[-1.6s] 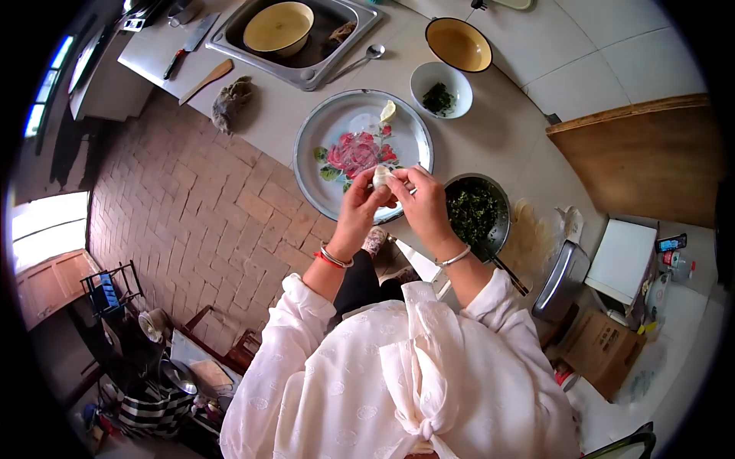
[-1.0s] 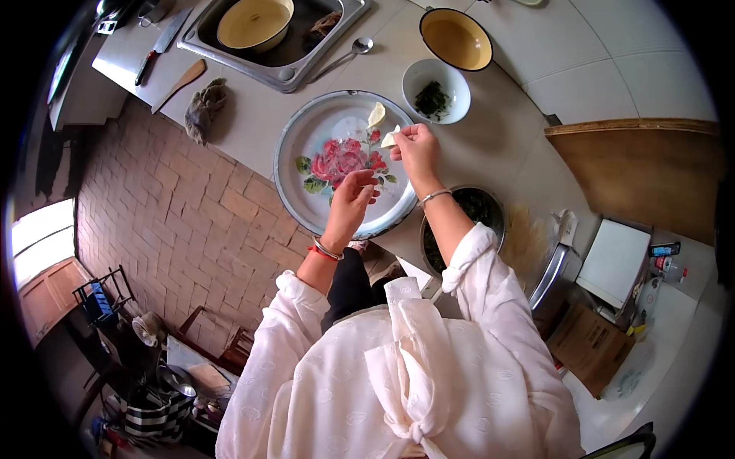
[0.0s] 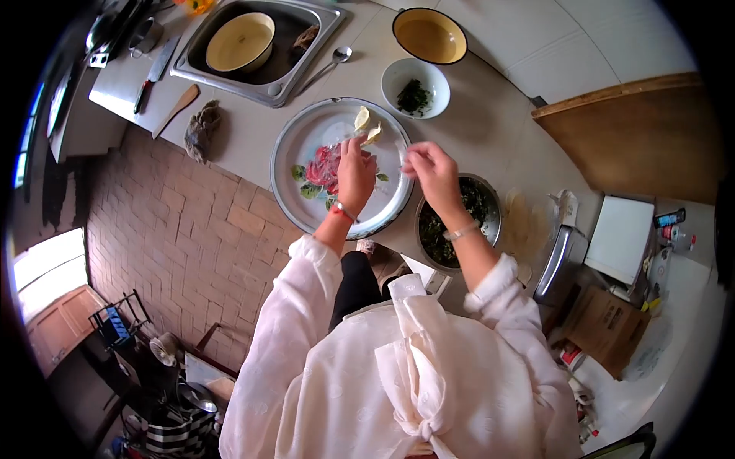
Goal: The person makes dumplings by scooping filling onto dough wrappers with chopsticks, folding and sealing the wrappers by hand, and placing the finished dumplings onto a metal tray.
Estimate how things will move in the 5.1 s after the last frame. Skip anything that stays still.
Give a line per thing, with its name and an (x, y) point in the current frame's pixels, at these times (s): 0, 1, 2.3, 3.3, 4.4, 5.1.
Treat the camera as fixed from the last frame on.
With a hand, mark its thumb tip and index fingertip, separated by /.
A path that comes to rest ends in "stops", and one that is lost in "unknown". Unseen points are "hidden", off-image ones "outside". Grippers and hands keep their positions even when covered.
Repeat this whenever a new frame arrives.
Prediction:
round dough wrapper / dumpling: hidden (511, 276) (450, 294) (414, 273) (450, 238) (448, 237)
pair of dark chopsticks: (500, 270) (500, 270) (500, 256) (485, 248) (512, 256) (503, 255)
left hand: (370, 153)/(366, 141) (441, 248)/(449, 242) (450, 289)/(459, 279) (409, 261)/(420, 259) (439, 228)/(456, 222) (436, 225)/(452, 219)
right hand: (411, 156)/(408, 153) (506, 281)/(512, 283) (499, 255)/(496, 252) (491, 245)/(482, 240) (524, 255)/(515, 249) (522, 256)/(514, 252)

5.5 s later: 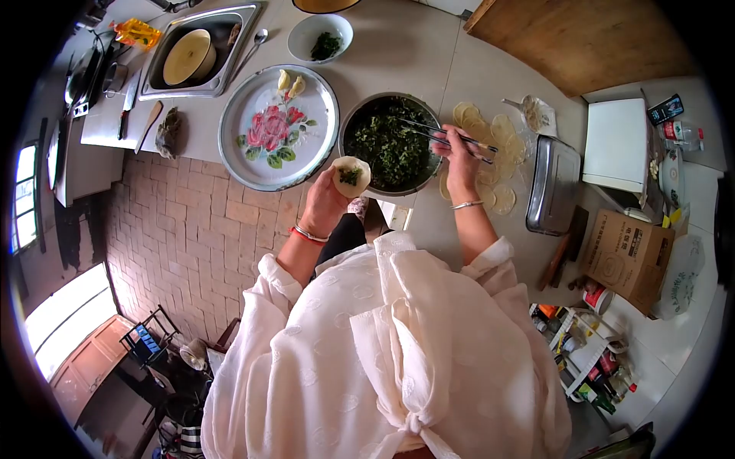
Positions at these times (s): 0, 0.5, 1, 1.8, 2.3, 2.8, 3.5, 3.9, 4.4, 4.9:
round dough wrapper / dumpling: (350, 176) (343, 168) (377, 144) (383, 160) (378, 164) (364, 170) (351, 175) (376, 151) (383, 148) (384, 150)
pair of dark chopsticks: (446, 137) (441, 139) (449, 166) (453, 165) (453, 146) (465, 141) (451, 144) (457, 163) (432, 201) (456, 168)
left hand: (330, 167)/(351, 159) (323, 160)/(343, 150) (352, 128)/(380, 125) (359, 134)/(394, 141) (355, 134)/(392, 148) (339, 143)/(374, 153) (326, 157)/(361, 156) (350, 130)/(384, 131) (357, 125)/(393, 130) (359, 121)/(397, 130)
right hand: (454, 129)/(446, 127) (445, 129)/(437, 127) (459, 165)/(449, 157) (480, 153)/(467, 151) (463, 129)/(450, 134) (483, 136)/(473, 133) (460, 137)/(452, 136) (472, 158)/(461, 151) (428, 198)/(424, 193) (471, 160)/(458, 154)

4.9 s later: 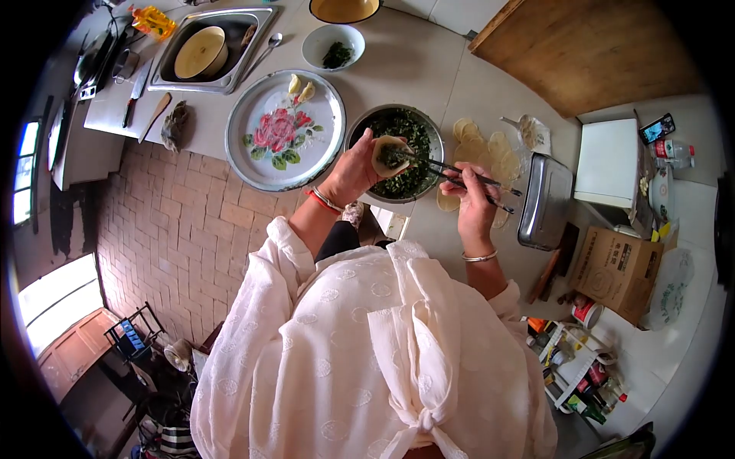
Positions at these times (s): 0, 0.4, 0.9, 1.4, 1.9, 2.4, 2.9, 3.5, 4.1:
round dough wrapper / dumpling: (390, 156) (389, 154) (388, 155) (389, 158) (379, 160) (399, 172) (422, 196) (417, 210) (414, 210)
left hand: (370, 127)/(403, 139) (367, 129)/(399, 136) (366, 127)/(399, 137) (370, 127)/(405, 143) (359, 131)/(393, 145) (376, 139)/(414, 156) (407, 165)/(438, 181) (426, 231)/(436, 199) (411, 204)/(423, 197)
right hand: (471, 169)/(459, 164) (479, 180)/(471, 173) (474, 184)/(464, 178) (481, 166)/(468, 162) (469, 168)/(461, 166) (442, 200)/(446, 202) (429, 218)/(432, 211) (423, 219)/(430, 217) (418, 203)/(424, 203)

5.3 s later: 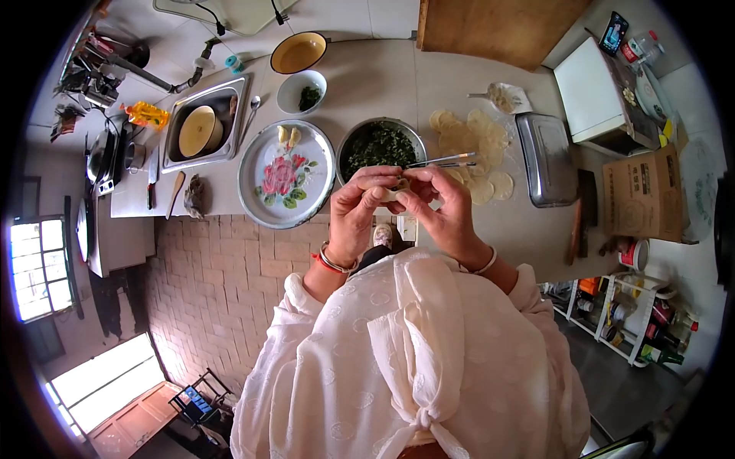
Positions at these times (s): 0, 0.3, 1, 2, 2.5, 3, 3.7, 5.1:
round dough wrapper / dumpling: (392, 190) (397, 198) (404, 196) (443, 187) (473, 191) (467, 208) (443, 181) (451, 207)
left hand: (378, 188)/(392, 182) (383, 194)/(397, 185) (351, 191)/(390, 162) (434, 191)/(451, 171) (456, 187)/(475, 182) (469, 210)/(490, 215) (433, 180)/(455, 171) (467, 216)/(452, 163)
right hand: (404, 192)/(408, 187) (412, 196)/(417, 190) (428, 195)/(428, 196) (447, 196)/(452, 197) (478, 188)/(500, 170) (471, 214)/(462, 198) (458, 178)/(445, 166) (470, 193)/(460, 188)

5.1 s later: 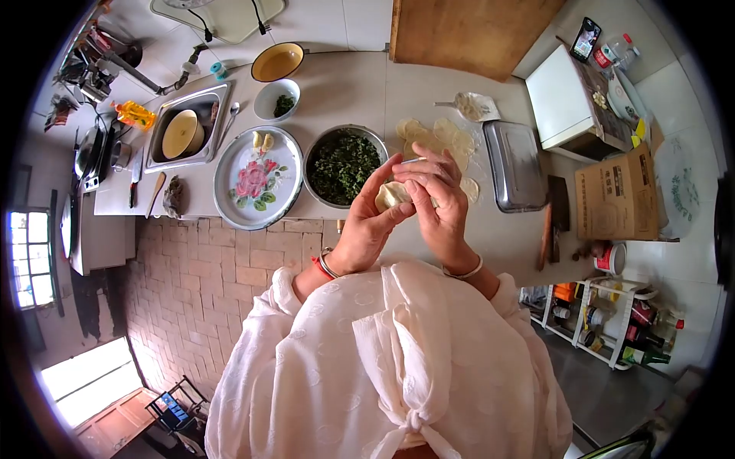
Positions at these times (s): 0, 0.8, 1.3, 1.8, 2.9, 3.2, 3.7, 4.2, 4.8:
round dough wrapper / dumpling: (393, 196) (387, 203) (372, 211) (345, 209) (263, 210) (256, 192) (275, 150) (276, 148) (279, 145)
left hand: (407, 204)/(397, 157) (403, 210)/(391, 164) (390, 219)/(374, 170) (359, 214)/(344, 171) (264, 214)/(262, 183) (250, 193)/(250, 176) (228, 217)/(218, 208) (239, 219)/(221, 216) (252, 188)/(245, 176)
right hand: (410, 182)/(401, 178) (395, 188)/(391, 194) (376, 196)/(371, 197) (345, 197)/(339, 195) (251, 202)/(255, 199) (251, 185)/(257, 184) (273, 140)/(276, 141) (274, 137)/(277, 136) (414, 100)/(412, 104)

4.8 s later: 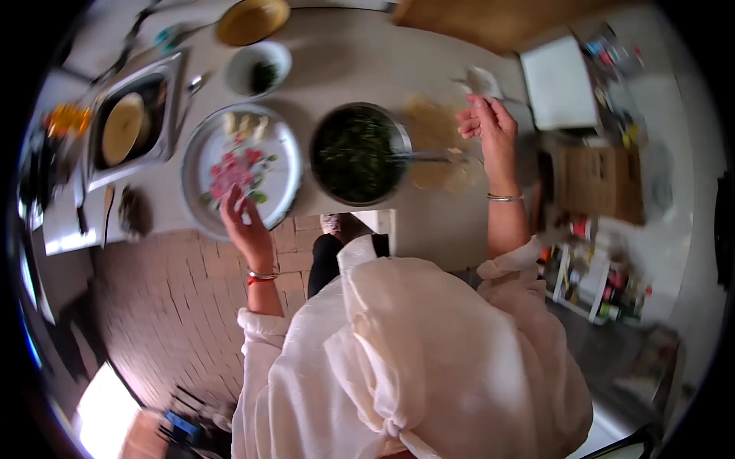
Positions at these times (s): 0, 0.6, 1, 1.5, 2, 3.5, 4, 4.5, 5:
round dough wrapper: hidden (454, 180) (466, 214) (424, 229) (414, 224) (366, 193) (375, 172) (357, 166) (401, 174)
pair of dark chopsticks: (416, 157) (416, 157) (416, 157) (416, 157) (416, 157) (414, 171) (398, 195) (441, 201) (435, 171)
left hand: (249, 199)/(236, 186) (452, 239)/(447, 239) (437, 218)/(443, 217) (416, 226)/(424, 216) (402, 213)/(413, 209) (364, 201)/(372, 175) (372, 177)/(378, 153) (356, 171)/(360, 148) (401, 181)/(406, 151)
right hand: (478, 101)/(468, 101) (460, 172)/(464, 167) (468, 209)/(468, 199) (434, 210)/(436, 204) (418, 208)/(420, 203) (427, 184)/(422, 172) (417, 218)/(409, 208) (463, 232)/(458, 227) (456, 184)/(451, 171)

